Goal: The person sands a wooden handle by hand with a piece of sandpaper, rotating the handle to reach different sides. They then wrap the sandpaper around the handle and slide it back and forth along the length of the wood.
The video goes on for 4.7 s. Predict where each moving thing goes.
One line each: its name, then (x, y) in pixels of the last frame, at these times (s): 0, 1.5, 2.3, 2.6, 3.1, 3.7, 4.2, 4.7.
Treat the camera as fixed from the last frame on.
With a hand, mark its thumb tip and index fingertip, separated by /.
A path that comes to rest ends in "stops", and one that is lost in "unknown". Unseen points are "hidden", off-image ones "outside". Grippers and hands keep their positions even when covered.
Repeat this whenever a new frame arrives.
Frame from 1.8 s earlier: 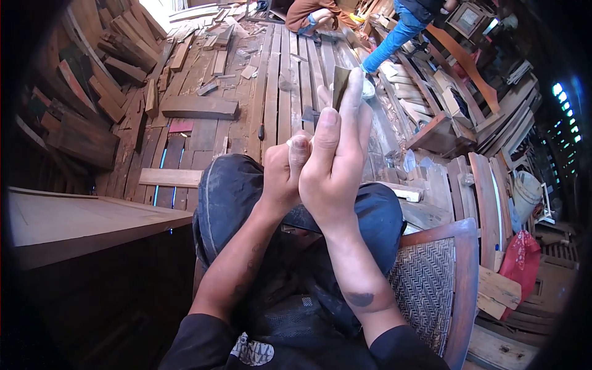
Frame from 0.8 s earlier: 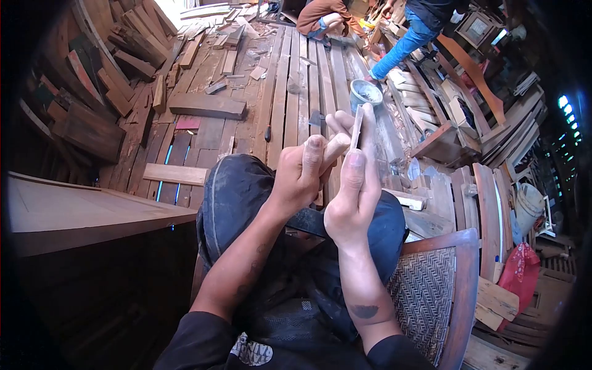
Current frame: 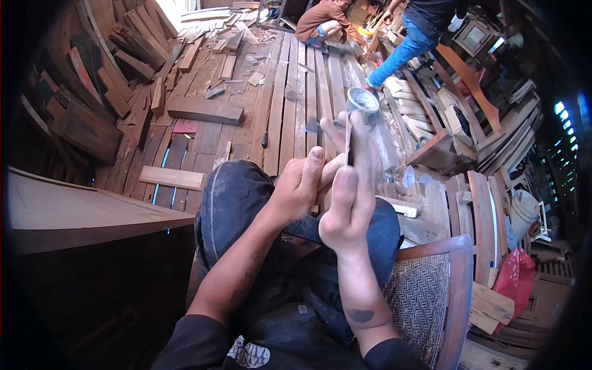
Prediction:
pale wooden handle: (329, 170) (350, 191) (321, 169) (312, 161) (327, 169) hidden hidden hidden
folded piece of sandpaper: (349, 139) (394, 135) (343, 140) (335, 143) (358, 140) (328, 138) (343, 115) (326, 138)
left hand: (316, 147)/(324, 185) (343, 168)/(336, 195) (307, 146)/(323, 180) (293, 138)/(329, 159) (312, 146)/(326, 180) (309, 148)/(326, 174) (312, 150)/(329, 174) (303, 148)/(325, 172)
right hand: (349, 166)/(361, 114) (399, 166)/(404, 121) (340, 167)/(353, 124) (329, 168)/(346, 124) (346, 168)/(363, 125) (326, 172)/(339, 131) (337, 150)/(355, 111) (317, 170)/(341, 127)

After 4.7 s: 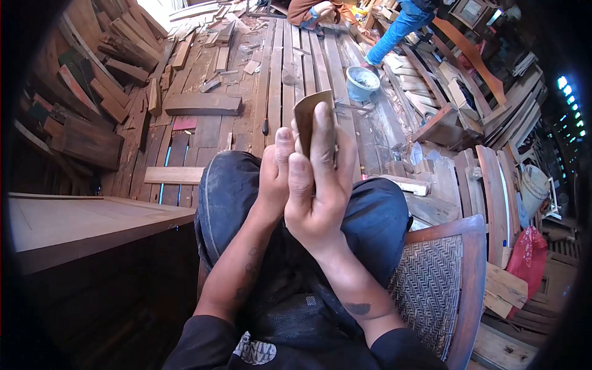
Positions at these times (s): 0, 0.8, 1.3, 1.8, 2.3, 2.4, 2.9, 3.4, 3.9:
pale wooden handle: hidden hidden hidden (301, 145) (306, 138) (310, 141) (308, 139) (331, 142) (319, 168)
folded piece of sandpaper: (307, 117) (315, 90) (294, 113) (314, 76) (414, 91) (334, 109) (355, 113) (368, 120) (362, 135)
left hand: (290, 132)/(319, 155) (291, 135)/(317, 154) (290, 137)/(312, 159) (283, 125)/(310, 152) (298, 136)/(314, 139) (299, 139)/(315, 144) (294, 139)/(312, 153) (330, 146)/(328, 139) (317, 167)/(324, 145)
right hand: (301, 154)/(324, 103) (308, 135)/(328, 85) (292, 156)/(312, 102) (318, 116)/(330, 71) (412, 135)/(412, 72) (351, 143)/(353, 97) (358, 132)/(358, 98) (381, 122)/(387, 92) (369, 137)/(377, 112)

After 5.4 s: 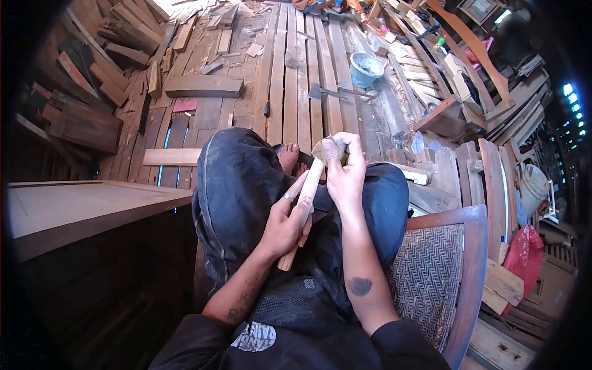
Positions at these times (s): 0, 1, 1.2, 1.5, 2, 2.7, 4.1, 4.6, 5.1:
pale wooden handle: (303, 203) (305, 202) (302, 196) (303, 196) (303, 194) (304, 192) (305, 195) stops
folded piece of sandpaper: (324, 150) (326, 170) (321, 172) (322, 161) (323, 160) (321, 161) (325, 133) (326, 154) (323, 157)
right hand: (326, 144)/(332, 143) (321, 158)/(327, 167) (314, 165)/(318, 171) (317, 169)/(323, 164) (313, 171)/(323, 157) (316, 179)/(322, 151) (324, 150)/(323, 130) (322, 165)/(320, 144) (320, 172)/(319, 148)

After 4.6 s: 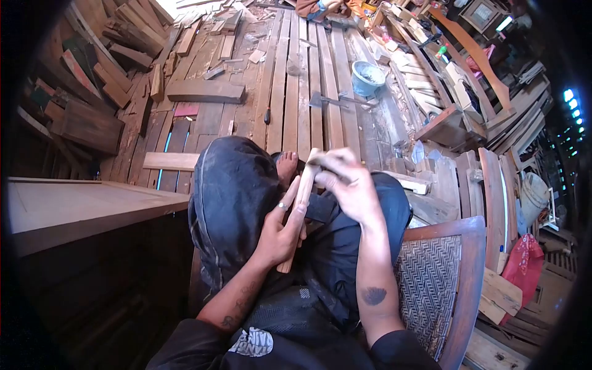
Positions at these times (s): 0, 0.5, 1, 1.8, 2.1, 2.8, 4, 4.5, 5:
folded piece of sandpaper: (323, 164) (319, 167) (333, 152) (337, 154) (327, 160) (319, 170) (317, 172) (320, 168) (328, 158)
right hand: (319, 175)/(316, 154) (316, 182)/(315, 158) (327, 170)/(328, 148) (332, 170)/(337, 145) (321, 180)/(324, 152) (319, 187)/(317, 157) (321, 181)/(320, 157) (320, 183)/(320, 155) (325, 174)/(328, 147)

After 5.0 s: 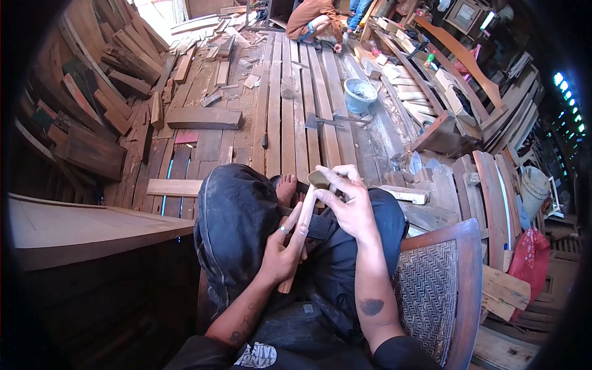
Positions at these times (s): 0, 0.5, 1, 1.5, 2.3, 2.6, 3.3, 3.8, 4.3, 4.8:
folded piece of sandpaper: (320, 179) (313, 191) (310, 191) (317, 178) (316, 182) (319, 178) (311, 183) (318, 178) (308, 191) (315, 186)
right hand: (318, 194)/(319, 169) (313, 205)/(311, 180) (312, 207)/(310, 182) (315, 192)/(317, 168) (315, 197)/(317, 173) (317, 192)/(319, 168) (312, 198)/(311, 175) (315, 194)/(320, 167) (308, 207)/(307, 179) (313, 200)/(315, 173)

